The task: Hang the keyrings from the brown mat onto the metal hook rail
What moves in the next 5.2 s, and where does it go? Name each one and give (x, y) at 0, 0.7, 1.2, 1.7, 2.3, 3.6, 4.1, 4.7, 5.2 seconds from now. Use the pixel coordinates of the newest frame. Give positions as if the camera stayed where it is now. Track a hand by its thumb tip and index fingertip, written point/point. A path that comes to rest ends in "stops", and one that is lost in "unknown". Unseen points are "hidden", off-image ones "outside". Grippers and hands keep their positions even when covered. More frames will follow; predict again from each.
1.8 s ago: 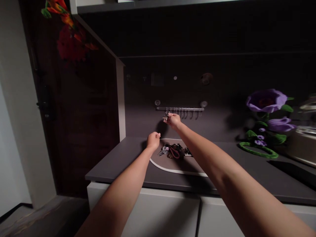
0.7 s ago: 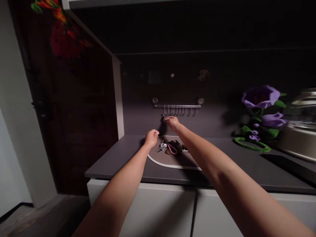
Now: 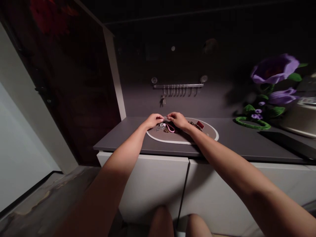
silver keys on a ring: (159, 128) (159, 128) (160, 125) (162, 121) (163, 119) (167, 97) stops
left hand: (163, 120)/(165, 120) (163, 126)/(163, 125) (164, 121)/(162, 120) (163, 115)/(161, 115) (163, 115)/(161, 114) (162, 117)/(163, 119) stops
right hand: (168, 118)/(167, 118) (166, 122)/(165, 122) (166, 122)/(164, 122) (164, 119)/(163, 118) (164, 117)/(165, 117) (169, 93)/(169, 92) (169, 95)/(169, 96) (171, 100)/(171, 98) (167, 116)/(166, 116)

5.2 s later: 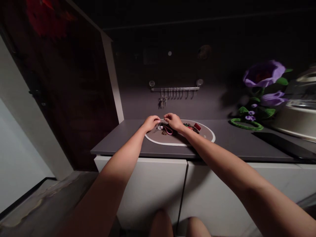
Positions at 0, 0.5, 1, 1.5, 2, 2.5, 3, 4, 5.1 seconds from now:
keyring with pink loop: (166, 129) (166, 129) (164, 130) (163, 127) (163, 124) (162, 123) (164, 122) hidden (169, 105)
left hand: (159, 121)/(161, 121) (159, 124)/(160, 124) (160, 124)/(158, 124) (160, 119)/(159, 120) (159, 114)/(158, 115) (159, 113)/(157, 114) (162, 113)/(160, 114) (163, 120)/(164, 122) (161, 119)/(163, 121)

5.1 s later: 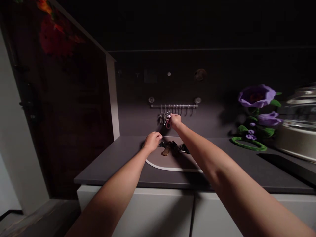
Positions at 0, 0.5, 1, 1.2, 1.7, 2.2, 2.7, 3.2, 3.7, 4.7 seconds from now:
keyring with black-headed keys: (162, 144) (162, 144) (162, 144) (162, 144) (162, 144) (161, 145) (163, 142) (161, 140) (163, 139) (174, 134)
right hand: (170, 114)/(170, 115) (169, 115)/(170, 117) (169, 118)/(169, 116) (168, 129)/(166, 126) (166, 143)/(162, 142) (165, 143)/(162, 142) (165, 141)/(162, 139) (163, 135)/(162, 135) (164, 134)/(163, 135) (172, 127)/(173, 128)

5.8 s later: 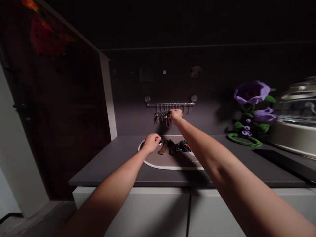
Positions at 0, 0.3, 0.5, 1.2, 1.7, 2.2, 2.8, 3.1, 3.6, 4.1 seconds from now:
keyring with black fob: (162, 142) (162, 142) (162, 142) (162, 142) (162, 142) (162, 144) (162, 143) (163, 140) (164, 136) (166, 136)
left hand: (160, 138)/(161, 140) (160, 138)/(160, 140) (159, 137)/(160, 140) (157, 138)/(159, 138) (158, 140)/(158, 141) (161, 141)/(160, 142) (160, 137)/(162, 138) (162, 133)/(161, 133) (163, 130)/(162, 129) (166, 130)/(164, 130)

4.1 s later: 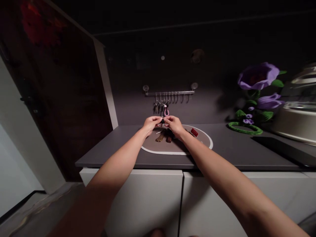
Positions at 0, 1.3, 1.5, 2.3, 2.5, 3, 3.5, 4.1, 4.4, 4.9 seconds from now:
keyring with black fob: (162, 124) (171, 104) stops
keyring with tan leather strap: (160, 138) (160, 138) (160, 138) (160, 138) (160, 138) (160, 138) (160, 138) (160, 137) (153, 137) (155, 136)
left hand: (164, 118)/(163, 118) (162, 124)/(164, 125) (162, 124)/(163, 125) (161, 123)/(162, 124) (160, 123)/(161, 124) (161, 124)/(162, 124) (164, 127)/(166, 127) (165, 130)/(166, 130) (160, 131)/(162, 131) (159, 125)/(159, 124)
right hand: (162, 118)/(163, 119) (171, 99)/(171, 99) (171, 98)/(170, 99) (172, 103)/(171, 103) (171, 103)/(171, 103) (172, 104)/(171, 103) (172, 106)/(172, 104) (170, 119)/(169, 117) (169, 122)/(167, 120) (167, 126)/(164, 126)

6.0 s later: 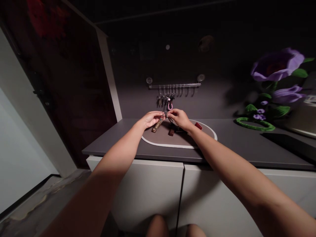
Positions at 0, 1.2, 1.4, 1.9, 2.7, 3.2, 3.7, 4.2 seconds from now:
keyring with tan leather strap: (157, 125) (163, 123) (164, 122) (175, 106) (177, 107) (176, 107) (174, 105) (174, 105)
left hand: (162, 115)/(164, 113) (169, 110)/(168, 110) (169, 110)/(169, 110) (169, 114)/(169, 115) (170, 117)/(169, 118) (170, 117)/(169, 119) (170, 120)/(170, 120) (170, 122)/(170, 123)
right hand: (167, 114)/(167, 115) (170, 110)/(171, 111) (171, 108)/(172, 110) (179, 94)/(181, 95) (178, 93)/(179, 96) (179, 97)/(180, 96) (179, 101)/(181, 99) (179, 109)/(178, 106)

